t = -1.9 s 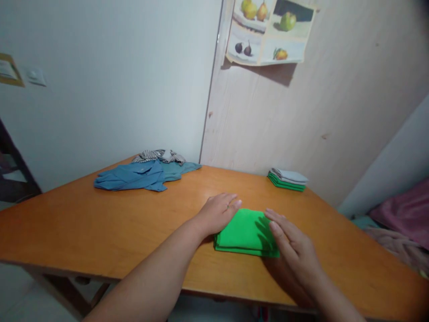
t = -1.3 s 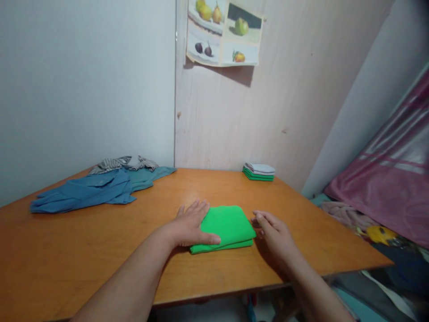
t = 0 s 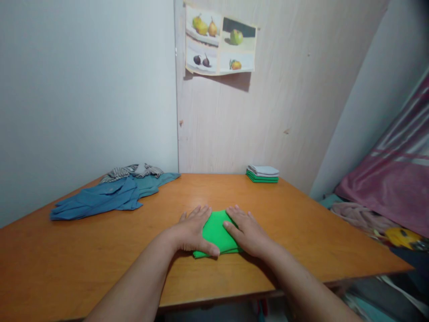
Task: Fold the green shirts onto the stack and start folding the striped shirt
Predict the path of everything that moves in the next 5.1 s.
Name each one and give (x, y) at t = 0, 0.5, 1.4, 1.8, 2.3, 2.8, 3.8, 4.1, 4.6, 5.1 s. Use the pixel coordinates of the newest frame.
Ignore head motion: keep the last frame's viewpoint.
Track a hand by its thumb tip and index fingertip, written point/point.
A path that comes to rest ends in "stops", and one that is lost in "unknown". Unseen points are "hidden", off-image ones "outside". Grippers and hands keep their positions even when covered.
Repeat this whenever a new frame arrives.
folded green shirt: (217, 233) (228, 232) (220, 207) (210, 203) (216, 199) (210, 201) (208, 205) stops
right hand: (226, 224)/(227, 211) (263, 234)/(258, 237) (241, 194)/(241, 191) (223, 188)/(213, 182) (223, 189)/(220, 183) (221, 193)/(223, 177) (230, 198)/(235, 198) (229, 195)/(235, 195) (229, 194)/(231, 188) (227, 197)/(226, 193)

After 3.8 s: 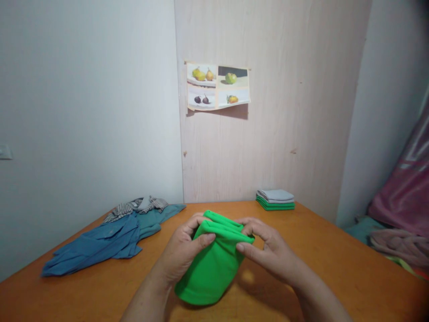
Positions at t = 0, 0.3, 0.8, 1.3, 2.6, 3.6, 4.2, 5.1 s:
folded green shirt: (213, 259) (214, 261) (214, 264) (212, 261) (236, 245) (231, 235) (229, 250) (231, 259)
left hand: (215, 236)/(216, 229) (214, 235)/(214, 227) (214, 232)/(206, 218) (211, 231)/(204, 217) (222, 255)/(221, 243) (211, 239)/(212, 234) (203, 264)/(207, 256) (225, 253)/(221, 237)
right hand: (240, 248)/(245, 247) (238, 242)/(246, 241) (238, 240)/(240, 231) (236, 245)/(234, 238) (250, 232)/(247, 224) (251, 231)/(249, 221) (249, 242)/(250, 237) (244, 229)/(239, 229)

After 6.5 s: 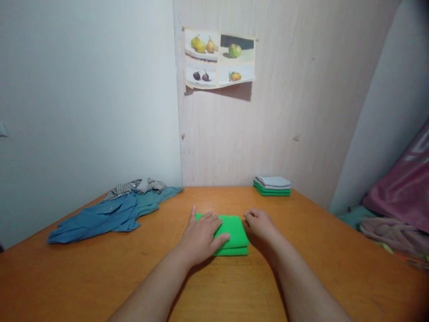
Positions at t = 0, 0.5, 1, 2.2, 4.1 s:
left hand: (229, 239)/(226, 226) (223, 238)/(225, 237) (221, 233)/(222, 231) (233, 240)/(228, 238) unknown

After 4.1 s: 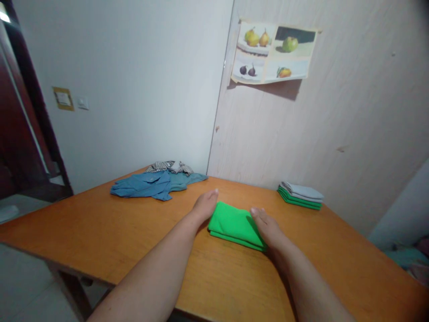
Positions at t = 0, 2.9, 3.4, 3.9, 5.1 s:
right hand: (251, 213)/(250, 210) (238, 225)/(244, 231) (244, 227)/(242, 215) stops

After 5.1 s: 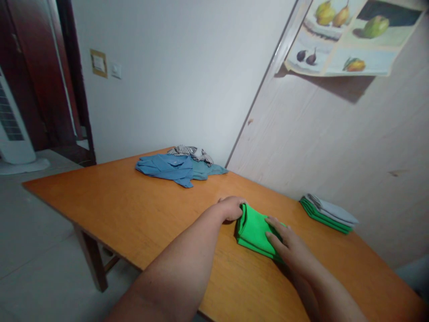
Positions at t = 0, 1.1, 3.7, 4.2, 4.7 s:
right hand: (268, 235)/(264, 221) (268, 235)/(264, 220) (268, 234)/(265, 220) (267, 234)/(264, 220) (274, 227)/(270, 217)

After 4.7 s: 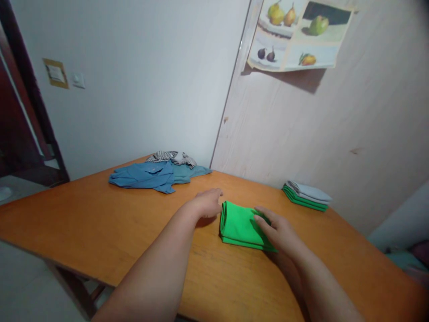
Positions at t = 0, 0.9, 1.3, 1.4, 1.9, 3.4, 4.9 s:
folded green shirt: (244, 226) (252, 227) (247, 226) (248, 226) (249, 227) (257, 224) (250, 225)
left hand: (221, 209)/(225, 196) (257, 230)/(245, 208) (257, 231)/(243, 208) (257, 232)/(242, 208) (257, 231)/(242, 208) (265, 245)/(260, 213) (260, 254)/(265, 225)
right hand: (256, 218)/(253, 209) (274, 207)/(268, 207) (253, 218)/(254, 209) (253, 218)/(254, 209) (258, 214)/(257, 207) unknown

